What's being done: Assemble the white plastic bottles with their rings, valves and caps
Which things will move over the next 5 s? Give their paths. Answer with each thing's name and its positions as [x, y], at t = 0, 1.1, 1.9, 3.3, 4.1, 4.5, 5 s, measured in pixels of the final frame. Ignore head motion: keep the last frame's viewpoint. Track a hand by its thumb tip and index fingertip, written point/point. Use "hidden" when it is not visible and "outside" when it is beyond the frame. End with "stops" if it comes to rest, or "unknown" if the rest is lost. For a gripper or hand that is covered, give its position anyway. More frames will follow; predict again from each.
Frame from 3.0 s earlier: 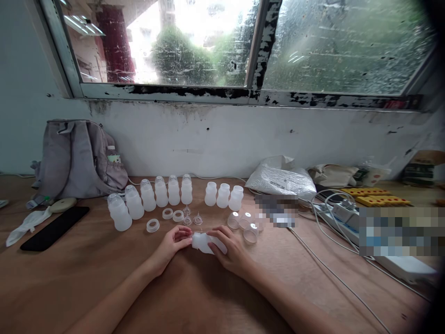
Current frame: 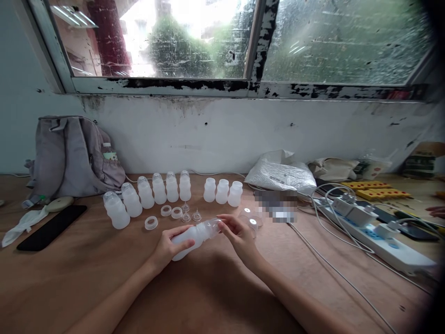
white plastic bottle: [190, 240] [193, 244] [197, 196] [196, 188] stops
white screw ring: [177, 212] [177, 212] [177, 212] [178, 228] [194, 242] stops
clear silicone nipple valve: [197, 216] [197, 216] [197, 216] [195, 217] [201, 229] [202, 231] [198, 235]
clear dome cap: [213, 226] [212, 233] [213, 190] [196, 175] stops
left hand: [195, 240]/[196, 227] [200, 247]/[199, 232] [181, 228]/[175, 209] [180, 231]/[181, 228] [198, 251]/[195, 236] [197, 243]/[197, 230] [193, 233]/[196, 236]
right hand: [221, 223]/[218, 218] [215, 230]/[218, 232] [213, 194]/[210, 186] [195, 224]/[195, 220] [207, 235]/[203, 222] [210, 238]/[202, 223] [210, 245]/[199, 229]

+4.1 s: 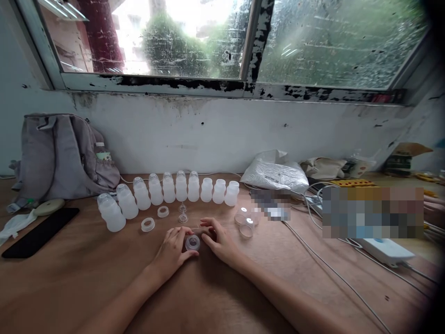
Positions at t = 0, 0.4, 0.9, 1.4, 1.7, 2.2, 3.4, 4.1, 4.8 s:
white screw ring: [193, 243] [193, 243] [195, 241] [198, 241] [198, 242] [197, 244] [202, 249] [186, 230] [179, 225]
clear silicone nipple valve: [200, 230] [200, 231] [197, 236] [198, 239] [198, 241] [197, 243] [197, 247] [179, 228] [174, 224]
left hand: [197, 252]/[193, 236] [195, 243]/[195, 231] [192, 234]/[195, 236] [191, 234]/[193, 234] [199, 247]/[197, 245] [196, 249]/[194, 250] [198, 245]/[198, 243] [181, 227]/[181, 219] [174, 223]/[178, 216]
right hand: [205, 235]/[201, 222] [208, 238]/[200, 223] [208, 245]/[197, 230] [202, 241]/[202, 241] [203, 244]/[206, 244] [203, 246]/[201, 244] [200, 245]/[202, 242] [200, 239]/[198, 229] [210, 191]/[208, 182]

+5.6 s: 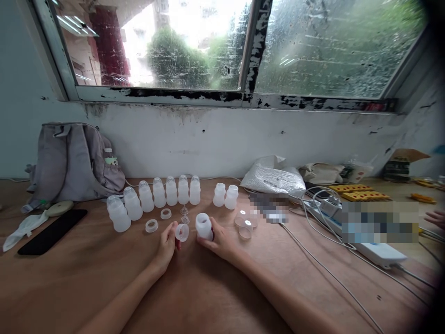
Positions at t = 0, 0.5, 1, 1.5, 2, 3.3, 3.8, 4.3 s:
white plastic bottle: [204, 227] [200, 237] [200, 235] [201, 233] [201, 233] [204, 234] [204, 242] [205, 229]
white screw ring: [181, 232] [182, 231] [184, 230] [185, 230] [186, 230] [193, 221] [193, 227] [195, 212]
clear silicone nipple valve: [179, 232] hidden hidden hidden hidden hidden hidden [191, 206]
left hand: [177, 224]/[181, 236] [178, 225]/[179, 233] [179, 225]/[179, 231] [179, 229]/[180, 222] [179, 230]/[179, 223] [193, 208]/[196, 214] [195, 216]/[197, 220] [210, 219]/[207, 213]
right hand: [201, 238]/[202, 222] [201, 244]/[199, 229] [207, 239]/[201, 224] [205, 238]/[201, 222] [205, 237]/[201, 222] [202, 238]/[205, 223] [202, 236]/[204, 239] [215, 216]/[214, 223]

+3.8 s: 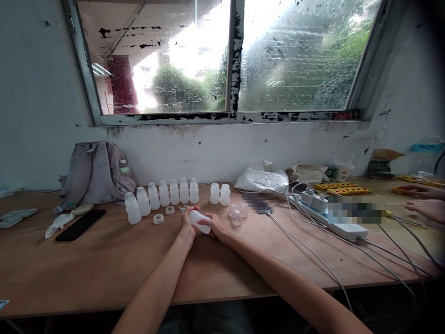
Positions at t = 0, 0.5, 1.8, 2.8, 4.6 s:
white plastic bottle: [200, 222] [200, 211] [206, 216] [211, 218] [212, 215]
white screw ring: [193, 214] [193, 202] [206, 205] [212, 207] [211, 205]
clear silicone nipple valve: hidden [190, 197] [206, 197] [212, 201] hidden
clear dome cap: [236, 222] hidden [226, 221] [213, 197] [211, 202]
left hand: [194, 206]/[195, 209] [204, 205]/[203, 203] [215, 223]/[210, 215] [219, 226]/[215, 216] [218, 226]/[214, 214]
right hand: [199, 219]/[202, 223] [209, 204]/[209, 210] [228, 222]/[222, 216] [220, 195]/[217, 186] [211, 201]/[215, 202]

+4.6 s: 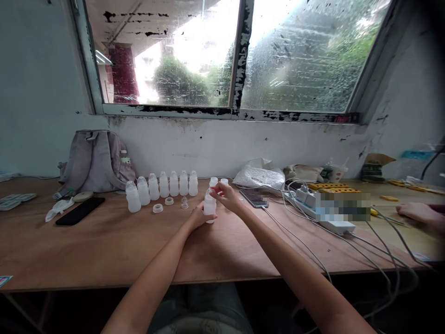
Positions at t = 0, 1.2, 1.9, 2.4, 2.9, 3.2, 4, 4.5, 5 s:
white plastic bottle: [210, 207] [206, 202] [206, 195] [206, 196] [204, 191] [203, 187] stops
white screw ring: [210, 198] [206, 193] [206, 187] [206, 188] [205, 183] [203, 181] stops
white screw ring: [169, 201] [169, 201] [169, 201] [169, 201] [169, 201] [169, 201] [177, 199] [182, 198] [185, 205]
clear dome cap: [211, 193] [207, 189] [206, 184] [206, 184] [205, 180] [204, 176] stops
left hand: [216, 217]/[212, 206] [200, 211]/[201, 204] [185, 204]/[184, 198] [186, 207]/[183, 203] [186, 207]/[184, 204] [186, 207]/[184, 204] [176, 206]/[174, 200] [184, 200]/[178, 193] [189, 206]/[184, 202]
right hand: [211, 192]/[214, 193] [205, 198]/[208, 184] [200, 205]/[208, 195] [207, 205]/[213, 204] [205, 201]/[207, 204] [204, 198]/[206, 200] [196, 201]/[196, 201] [190, 208]/[189, 207] [194, 207]/[193, 207]

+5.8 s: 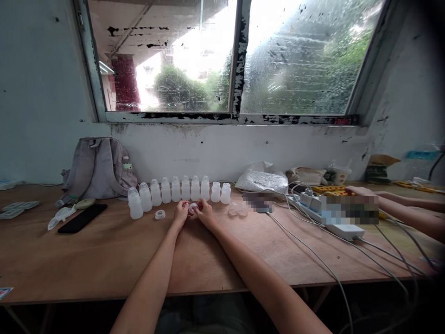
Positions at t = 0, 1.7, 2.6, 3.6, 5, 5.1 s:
white plastic bottle: [216, 192] [215, 191] [197, 209] stops
white screw ring: [193, 209] [186, 202] [190, 203] stops
clear silicone nipple valve: [193, 209] [181, 202] hidden hidden hidden hidden
right hand: [197, 207]/[196, 206] [215, 194]/[216, 185] [195, 215]/[197, 203] [195, 215]/[197, 203] unknown

